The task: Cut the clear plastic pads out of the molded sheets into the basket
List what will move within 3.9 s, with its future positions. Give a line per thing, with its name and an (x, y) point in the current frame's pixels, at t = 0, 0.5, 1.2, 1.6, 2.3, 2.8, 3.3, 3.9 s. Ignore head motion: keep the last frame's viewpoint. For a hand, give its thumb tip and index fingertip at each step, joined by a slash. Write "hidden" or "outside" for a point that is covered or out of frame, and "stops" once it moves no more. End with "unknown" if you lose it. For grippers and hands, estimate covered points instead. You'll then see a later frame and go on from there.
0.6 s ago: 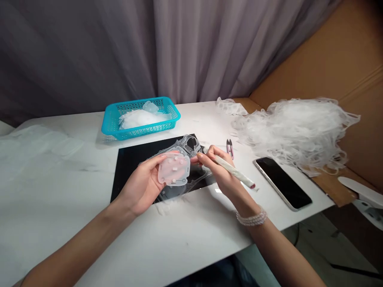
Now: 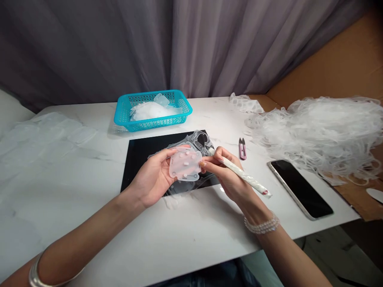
white-handled craft knife: (238, 171) (243, 171) (272, 177) (273, 178) (227, 163) (195, 178) (173, 219) (179, 217)
clear plastic pad: (185, 164) (192, 158) (187, 163) (180, 155) hidden hidden hidden hidden
clear molded plastic sheet: (189, 148) (189, 148) (189, 148) (189, 148) (184, 165) (176, 160) stops
left hand: (177, 150)/(189, 146) (176, 148)/(184, 143) (167, 143)/(192, 148) (173, 141)/(185, 138) (169, 172)/(175, 158) (171, 185)/(169, 168) stops
right hand: (203, 162)/(222, 164) (209, 156)/(227, 161) (261, 142)/(250, 159) (257, 144)/(244, 151) (204, 147)/(203, 146) (172, 171)/(169, 169) (184, 170)/(176, 179) (176, 196)/(176, 201)

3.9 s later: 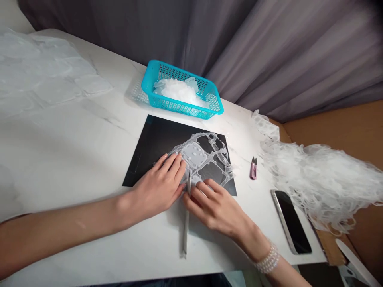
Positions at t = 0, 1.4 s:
white-handled craft knife: (187, 217) (219, 184)
right hand: (192, 197)/(187, 200) (196, 166)/(189, 166)

